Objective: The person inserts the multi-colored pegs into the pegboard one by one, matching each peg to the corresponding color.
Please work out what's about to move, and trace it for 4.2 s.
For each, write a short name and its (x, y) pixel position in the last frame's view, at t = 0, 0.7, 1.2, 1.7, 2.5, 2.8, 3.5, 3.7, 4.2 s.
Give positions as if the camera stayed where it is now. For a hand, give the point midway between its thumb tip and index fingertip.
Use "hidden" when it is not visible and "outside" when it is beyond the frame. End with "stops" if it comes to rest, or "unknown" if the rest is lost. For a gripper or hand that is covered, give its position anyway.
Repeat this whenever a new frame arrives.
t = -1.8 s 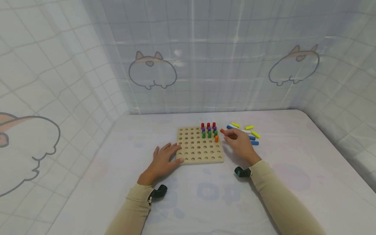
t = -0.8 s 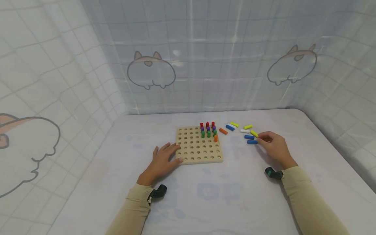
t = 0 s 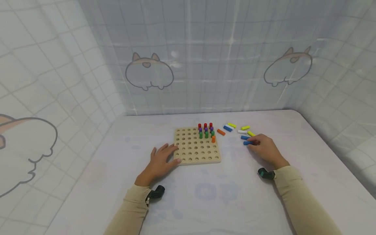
blue peg: (248, 143) (248, 140) (243, 138) (236, 137) (228, 135) (227, 136) (222, 137) (222, 137) (218, 138)
right hand: (244, 145) (243, 142) (239, 140) (231, 138) (220, 135) (219, 136) (215, 140) (215, 140) (213, 140)

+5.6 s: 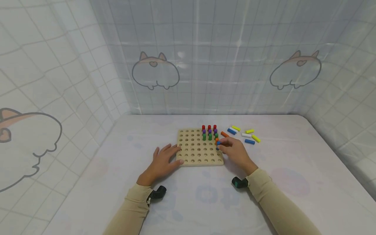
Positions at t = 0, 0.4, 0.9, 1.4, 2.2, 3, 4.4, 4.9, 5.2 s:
blue peg: (250, 142) (250, 142) (250, 142) (250, 142) (250, 142) (248, 141) (240, 135) (233, 135) (227, 135)
right hand: (213, 145) (213, 145) (219, 143) (236, 135) (249, 137) (245, 143) (236, 136) (228, 135) (222, 135)

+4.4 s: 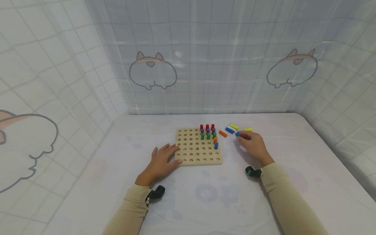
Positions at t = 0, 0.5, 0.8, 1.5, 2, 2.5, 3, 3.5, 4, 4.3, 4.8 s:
blue peg: (238, 134) (231, 135) (224, 135) (219, 136) (213, 138) (211, 143) stops
right hand: (234, 136) (226, 135) (220, 135) (213, 134) (208, 137) (205, 142) (205, 144) (204, 146) (204, 145) (209, 140) (222, 132)

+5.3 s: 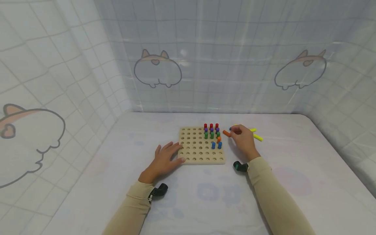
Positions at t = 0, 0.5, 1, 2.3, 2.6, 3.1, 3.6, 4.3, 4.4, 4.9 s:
orange peg: (227, 133) (227, 133) (226, 135) (227, 132) (226, 132) (225, 132) (222, 130) (218, 133) (218, 133) (215, 135)
right hand: (227, 131) (222, 132) (220, 135) (223, 130) (222, 130) (220, 131) (218, 128) (212, 132) (211, 133) (208, 134)

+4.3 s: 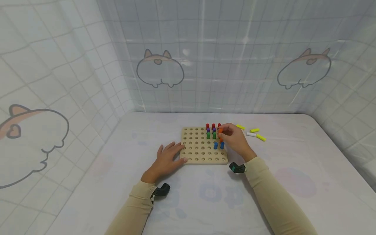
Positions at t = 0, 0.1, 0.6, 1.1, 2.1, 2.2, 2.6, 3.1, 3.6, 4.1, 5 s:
orange peg: (220, 133) (220, 133) (217, 134) (215, 138) stops
right hand: (214, 132) (213, 132) (210, 134) (209, 137) (208, 141) (208, 141) (208, 141) (209, 140) (218, 129) (234, 129) (261, 128)

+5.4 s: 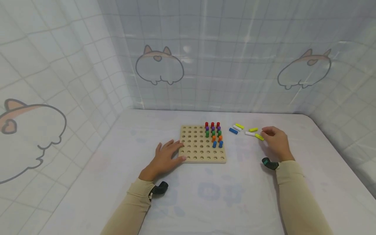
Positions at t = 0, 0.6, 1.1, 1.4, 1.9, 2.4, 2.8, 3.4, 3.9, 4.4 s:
yellow peg: (260, 137) (259, 136) (260, 136) (260, 132) (260, 133) (249, 133) (242, 135) (234, 141) (229, 144) (226, 146)
right hand: (259, 132) (255, 136) (256, 136) (258, 131) (258, 128) (245, 130) (237, 132) (230, 138) (225, 140) (221, 145)

